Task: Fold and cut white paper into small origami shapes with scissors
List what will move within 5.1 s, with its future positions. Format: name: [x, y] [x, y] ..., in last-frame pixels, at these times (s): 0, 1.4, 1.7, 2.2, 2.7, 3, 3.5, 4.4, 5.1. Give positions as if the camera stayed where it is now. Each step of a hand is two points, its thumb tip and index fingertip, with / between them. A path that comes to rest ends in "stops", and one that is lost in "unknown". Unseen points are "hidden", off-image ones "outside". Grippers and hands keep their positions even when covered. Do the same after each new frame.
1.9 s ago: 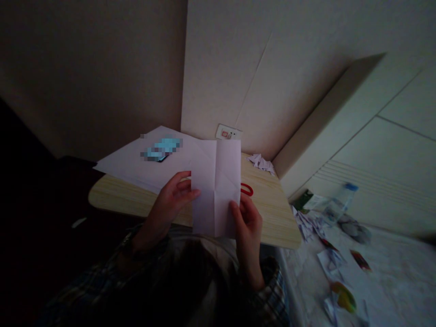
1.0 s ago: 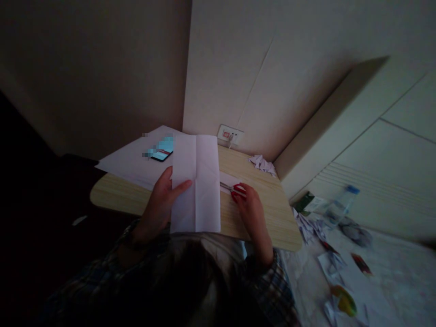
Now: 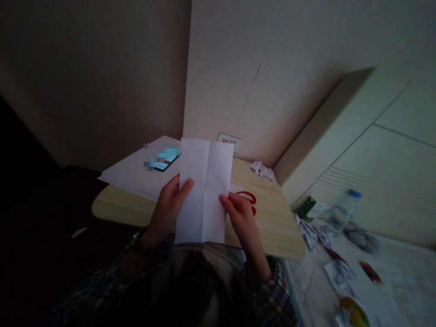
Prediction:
creased white paper: [204, 191] [203, 202] [197, 193] [199, 181] [197, 183] [198, 181] [204, 174] [184, 173] [201, 179]
red-handled scissors: [244, 199] [244, 199] [244, 199] [244, 199] [244, 199] [244, 199] [244, 199] [234, 199] [242, 192]
left hand: [196, 180]/[196, 182] [200, 188]/[199, 193] [190, 181]/[191, 184] [189, 178]/[188, 183] [190, 177]/[188, 178] [193, 178]/[195, 177] [197, 184]/[199, 186] [180, 172]/[181, 176] [192, 177]/[195, 176]
right hand: [218, 197]/[216, 208] [226, 187]/[223, 196] [211, 204]/[210, 223] [216, 201]/[217, 214] [214, 204]/[217, 215] [215, 204]/[217, 216] [218, 204]/[217, 212] [241, 203]/[237, 197] [230, 192]/[236, 191]

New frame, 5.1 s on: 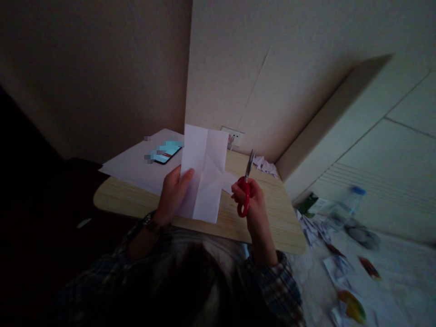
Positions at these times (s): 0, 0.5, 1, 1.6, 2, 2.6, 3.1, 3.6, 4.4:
creased white paper: [203, 173] [216, 185] [218, 195] [192, 164] [177, 154] [182, 154] [189, 161] stops
red-handled scissors: [245, 186] [256, 181] [278, 176] [237, 201] [248, 212] [226, 236] [224, 231] [226, 226] [227, 229]
left hand: [194, 170]/[197, 170] [206, 181]/[207, 183] [210, 188]/[208, 192] [182, 165]/[185, 164] [170, 156]/[174, 154] [176, 155]/[177, 152] [182, 161]/[184, 159] [182, 164]/[183, 159] [179, 163]/[182, 163]
right hand: [232, 186]/[239, 185] [242, 178]/[252, 179] [262, 174]/[272, 175] [221, 204]/[232, 201] [252, 207]/[234, 213] [238, 224]/[212, 244] [236, 214]/[209, 243] [240, 211]/[212, 229] [246, 212]/[214, 235]

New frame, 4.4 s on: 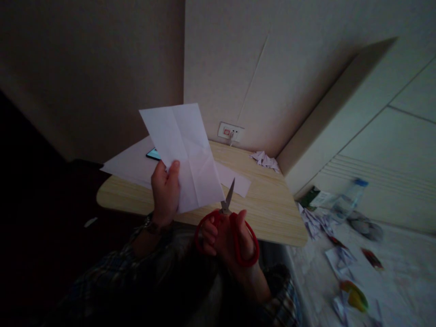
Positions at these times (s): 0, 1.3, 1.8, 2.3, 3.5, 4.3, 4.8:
creased white paper: [185, 156] [183, 158] [180, 155] [180, 156] [167, 141] [180, 154] [169, 141]
red-handled scissors: [225, 221] [224, 222] [225, 219] [224, 220] [220, 227] [218, 227] [218, 223]
left hand: [178, 159]/[180, 158] [177, 159]/[178, 160] [174, 157]/[175, 156] [176, 158]/[176, 156] [163, 150]/[165, 149] [173, 154]/[176, 155] [167, 148]/[169, 146]
right hand: [245, 205]/[214, 228] [240, 205]/[212, 230] [240, 205]/[212, 230] [244, 206]/[212, 229] [244, 220]/[203, 233] [238, 215]/[205, 236] [242, 208]/[202, 230]

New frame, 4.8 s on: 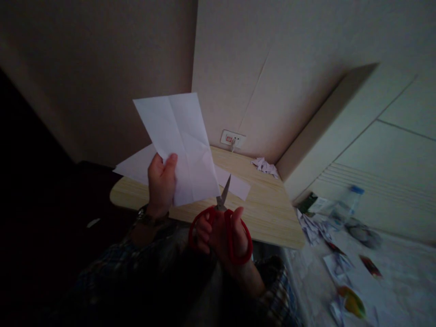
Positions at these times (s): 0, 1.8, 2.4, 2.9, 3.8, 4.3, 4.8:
creased white paper: [180, 147] [191, 191] [205, 160] [189, 154] [164, 146] [165, 145] [184, 152]
red-handled scissors: [221, 218] [243, 191] [250, 187] [252, 188] [223, 217] stops
right hand: [241, 205]/[206, 224] [232, 196]/[235, 188] [249, 190]/[237, 183] [251, 191]/[239, 187] [236, 212]/[207, 230] [237, 215]/[209, 235] [239, 211]/[211, 220]

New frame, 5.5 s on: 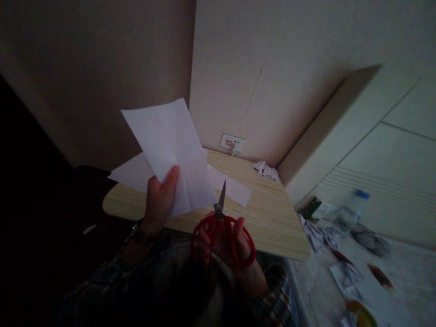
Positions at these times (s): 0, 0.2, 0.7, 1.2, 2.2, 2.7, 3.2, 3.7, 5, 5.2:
creased white paper: [172, 156] [170, 154] [165, 150] [149, 139] [163, 155] [161, 154] [167, 157] [170, 157] [176, 161] [177, 160]
left hand: [177, 167]/[179, 171] [177, 168]/[179, 171] [175, 167]/[176, 169] [166, 163]/[166, 165] [174, 170]/[175, 174] [171, 168]/[171, 171] [174, 170]/[175, 172] [176, 170]/[177, 169] [180, 172]/[181, 174] [180, 172]/[181, 174]
right hand: [244, 217]/[204, 232] [250, 215]/[208, 232] [257, 221]/[211, 236] [258, 226]/[214, 242] [251, 221]/[210, 235] [247, 213]/[206, 240] [248, 215]/[200, 247] [244, 213]/[212, 240] [237, 210]/[202, 248] [236, 209]/[209, 242]

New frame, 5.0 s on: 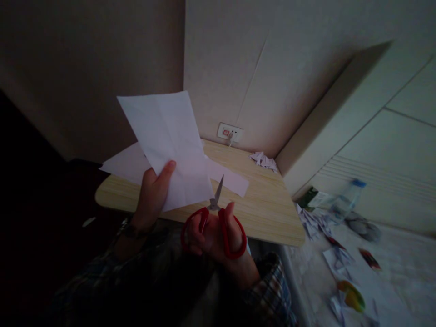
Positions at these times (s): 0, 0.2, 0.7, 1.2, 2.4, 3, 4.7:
creased white paper: [170, 149] [171, 148] [172, 152] [170, 150] [162, 150] [154, 146] [112, 135]
red-handled scissors: [214, 216] [215, 215] [214, 216] [214, 216] [214, 214] [207, 213] [270, 216]
left hand: [174, 161]/[176, 163] [175, 160]/[176, 163] [174, 161]/[176, 165] [173, 160]/[174, 164] [166, 160]/[167, 164] [160, 158]/[164, 160] [137, 157]/[140, 162]
right hand: [234, 198]/[199, 236] [233, 198]/[205, 231] [235, 198]/[208, 231] [232, 196]/[208, 232] [227, 203]/[212, 229] [230, 198]/[204, 231] [290, 212]/[261, 226]

